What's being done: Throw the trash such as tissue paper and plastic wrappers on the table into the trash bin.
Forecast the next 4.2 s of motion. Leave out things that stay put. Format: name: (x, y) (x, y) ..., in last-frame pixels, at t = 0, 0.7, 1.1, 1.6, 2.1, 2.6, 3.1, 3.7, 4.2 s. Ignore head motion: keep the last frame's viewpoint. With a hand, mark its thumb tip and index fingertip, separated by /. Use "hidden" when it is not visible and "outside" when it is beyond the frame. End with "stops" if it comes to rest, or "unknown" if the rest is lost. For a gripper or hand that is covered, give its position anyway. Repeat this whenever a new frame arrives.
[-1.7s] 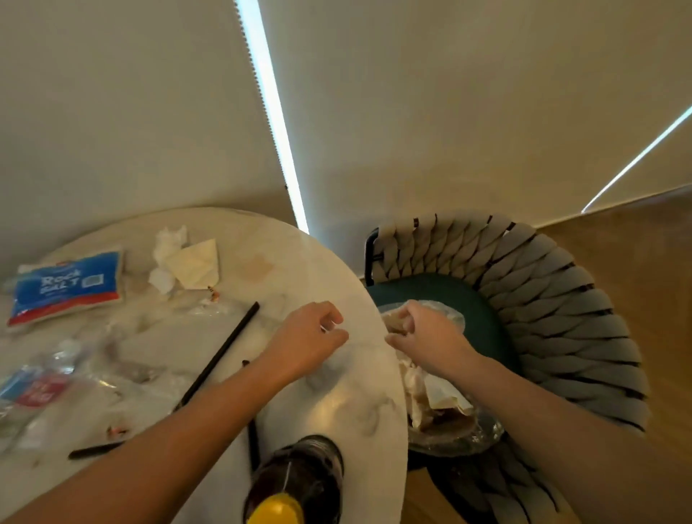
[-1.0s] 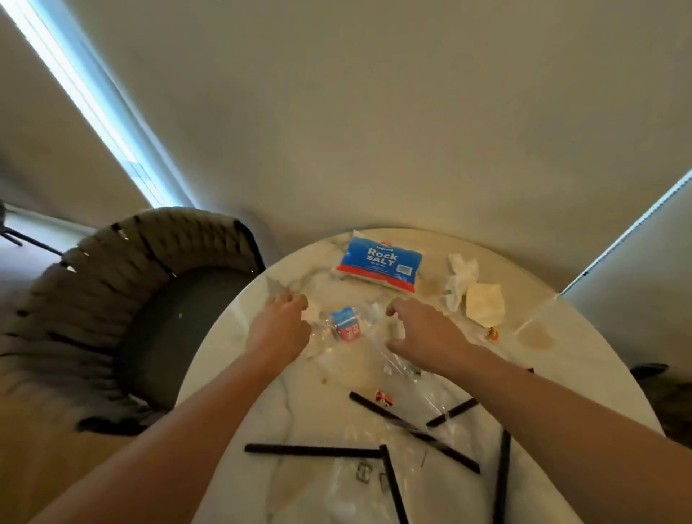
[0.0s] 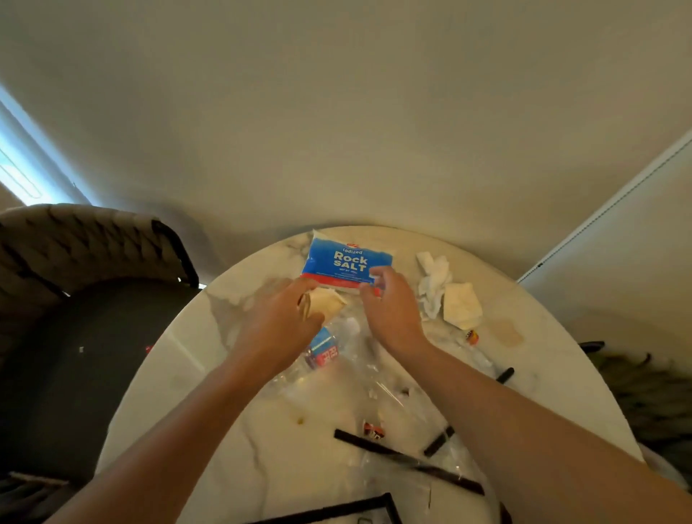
folded cream tissue: (324, 303) (354, 317) (416, 319) outside outside outside hidden hidden hidden
square cream napkin: (462, 306) (455, 298) (476, 312) outside outside outside hidden hidden hidden
left hand: (321, 308)/(317, 278) (355, 326)/(347, 292) (416, 324)/(406, 286) (684, 397)/(669, 357) outside outside (572, 467)/(570, 470) (401, 448)/(401, 444) (434, 335)/(430, 328)
right hand: (362, 280)/(369, 269) (458, 312)/(462, 297) (475, 322)/(477, 314) outside outside outside (667, 504)/(659, 487) (486, 384)/(462, 335) (476, 349)/(467, 349)

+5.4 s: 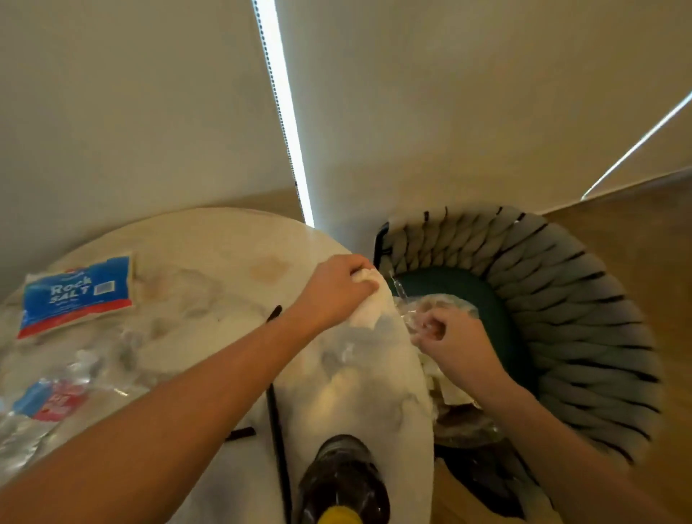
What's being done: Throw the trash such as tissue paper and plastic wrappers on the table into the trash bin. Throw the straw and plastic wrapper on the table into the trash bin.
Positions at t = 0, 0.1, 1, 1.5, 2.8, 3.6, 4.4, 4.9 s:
crumpled white tissue: (369, 299) (410, 298) (445, 333) hidden hidden hidden hidden hidden
clear wrapper with orange scrap: (412, 313) (443, 329) hidden hidden hidden hidden hidden hidden
bunch of clear straw wrappers: (125, 408) (125, 408) (125, 408) (125, 408) (145, 414) (58, 474) (85, 414) (78, 400)
left hand: (374, 279)/(374, 277) (414, 279)/(414, 274) (404, 313)/(402, 310) (157, 431)/(160, 431) (155, 399)/(162, 383) (14, 465)/(25, 459) (61, 401)/(73, 394) (7, 361)/(39, 363)
right hand: (413, 333)/(413, 321) (449, 346)/(447, 338) (428, 363)/(432, 349) (280, 401)/(270, 389) (142, 391)/(124, 391) (166, 397)/(164, 398) (63, 410)/(64, 407) (34, 386)/(0, 376)

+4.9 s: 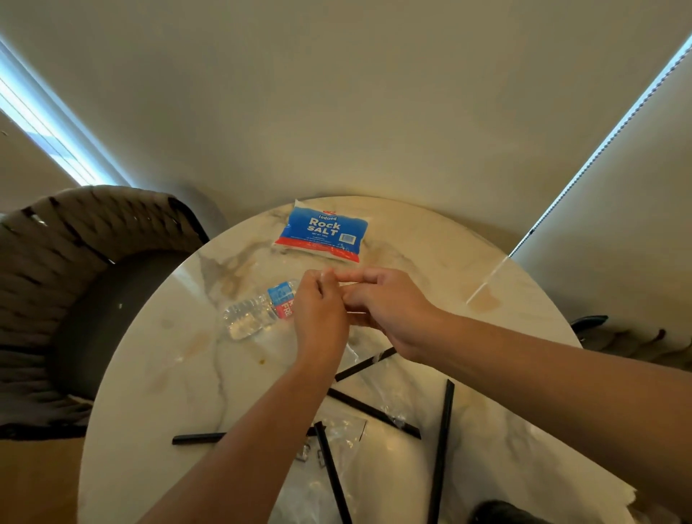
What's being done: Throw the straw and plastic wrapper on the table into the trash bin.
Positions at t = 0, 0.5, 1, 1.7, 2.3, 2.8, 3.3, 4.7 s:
bunch of clear straw wrappers: (346, 324) (293, 363) (318, 339) (279, 349) (431, 315) (574, 396) outside outside
left hand: (323, 267)/(337, 281) (276, 315)/(276, 331) (317, 316)/(320, 337) (268, 296)/(284, 328) (422, 257)/(430, 249) outside outside (427, 323)/(425, 321)
right hand: (341, 298)/(327, 277) (345, 353)/(355, 345) (335, 341)/(343, 345) (358, 375)/(361, 376) (468, 259)/(396, 297) (648, 331)/(611, 319) outside outside

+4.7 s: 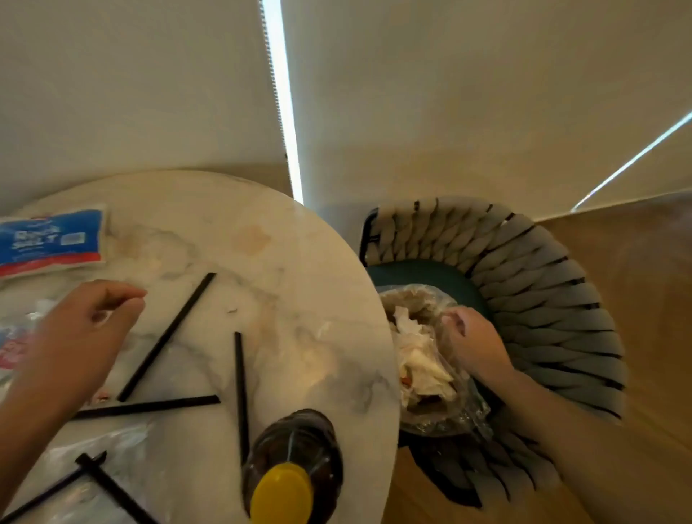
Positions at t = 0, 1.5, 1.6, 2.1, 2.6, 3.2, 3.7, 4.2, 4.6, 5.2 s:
black straw: (166, 336) (149, 258) (155, 264) (237, 278) (414, 288) (410, 302) (406, 315) stops
black straw: (242, 405) (222, 392) (208, 381) (244, 320) hidden hidden (398, 321) hidden hidden hidden
black straw: (141, 407) (141, 407) (141, 407) (141, 407) (141, 407) (141, 407) (141, 407) (141, 407) (141, 407) (104, 417)
black straw: (119, 493) (119, 493) (119, 493) (119, 493) (119, 493) (119, 493) (119, 493) (119, 493) (119, 493) outside
left hand: (136, 297)/(139, 295) (143, 262)/(147, 255) (151, 267)/(153, 265) (252, 280)/(258, 294) (397, 299)/(389, 300) (411, 317)/(407, 313) (389, 296)/(376, 293) (117, 419)/(123, 417) (34, 484)/(30, 461) (69, 474)/(65, 475)
right hand: (443, 315)/(440, 319) (211, 311)/(226, 319) (216, 296)/(224, 304) (282, 248)/(285, 258) (451, 302)/(444, 312) (415, 312)/(405, 316) (406, 286)/(407, 291) (235, 363)/(237, 356) (159, 415)/(168, 387) (162, 408)/(172, 392)

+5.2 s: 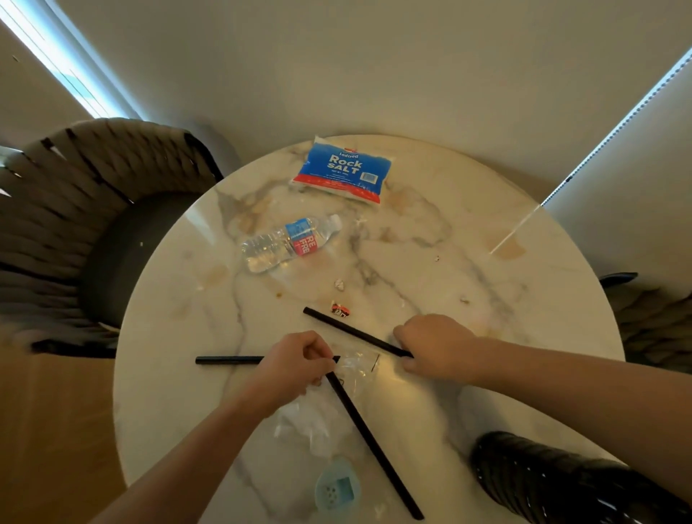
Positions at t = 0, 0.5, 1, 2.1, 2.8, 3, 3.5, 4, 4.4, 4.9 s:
black straw: (358, 333) outside outside hidden hidden hidden hidden hidden hidden hidden
black straw: (373, 444) (606, 324) outside hidden hidden hidden hidden hidden hidden hidden
black straw: (254, 360) (254, 360) (254, 360) (254, 360) (254, 360) (303, 347) (374, 376) (457, 375) (446, 339) outside
clear plastic bag: (324, 403) (324, 403) (324, 403) (324, 403) (324, 403) (324, 403) (324, 403) (327, 388) (303, 327) (509, 226)
left hand: (333, 362)/(330, 361) (545, 246)/(549, 248) outside (615, 349)/(612, 344) (293, 373)/(300, 365) (263, 360)/(278, 343) (337, 388)/(346, 372) (332, 364)/(348, 332) (307, 337)/(303, 330) (466, 204)/(470, 221)
right hand: (399, 354)/(406, 344) (578, 349)/(583, 341) (682, 508)/(688, 500) outside (427, 376)/(445, 351) (362, 381)/(374, 366) (344, 353)/(328, 366) (443, 358)/(428, 366) (430, 321)/(415, 330) outside

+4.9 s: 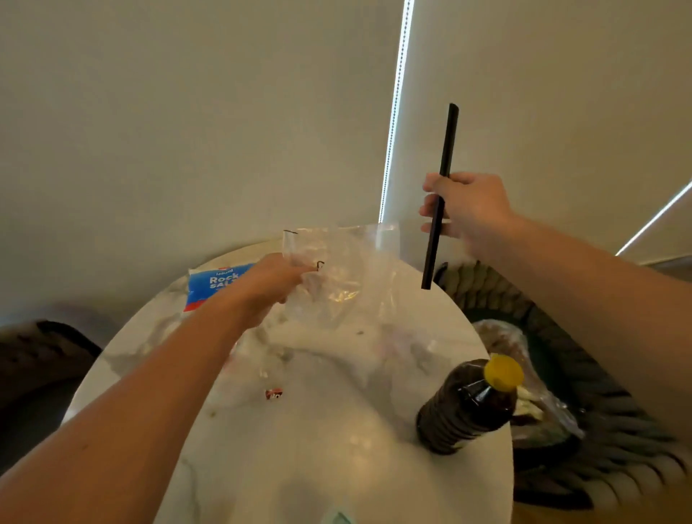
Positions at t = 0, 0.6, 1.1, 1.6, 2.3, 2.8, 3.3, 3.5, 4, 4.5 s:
black straw: (440, 197) (547, 289) (551, 318) (551, 395) (518, 388) (523, 411) (523, 411) hidden hidden hidden
clear plastic bag: (341, 272) (523, 287) (536, 337) (510, 359) (511, 351) (515, 349) hidden hidden hidden hidden
small red candy wrapper: (275, 393) (275, 393) (275, 393) (275, 393) (275, 393) (275, 393) (275, 393) (275, 393) (275, 393) (307, 391)
left hand: (314, 271)/(322, 278) (518, 282)/(522, 285) (563, 340)/(546, 322) (511, 345)/(509, 335) (506, 354)/(504, 338) (496, 301)/(480, 295) (311, 372)/(303, 370) (249, 409)/(247, 401) (280, 383)/(270, 364) (275, 420)/(276, 402)
right hand: (427, 179)/(422, 187) (544, 277)/(539, 293) (549, 321)/(549, 326) (551, 384)/(547, 378) (531, 380)/(529, 372) (547, 383)/(540, 376) (425, 332)/(424, 325) (376, 336)/(377, 325) (313, 388)/(312, 395) (313, 399)/(304, 405)

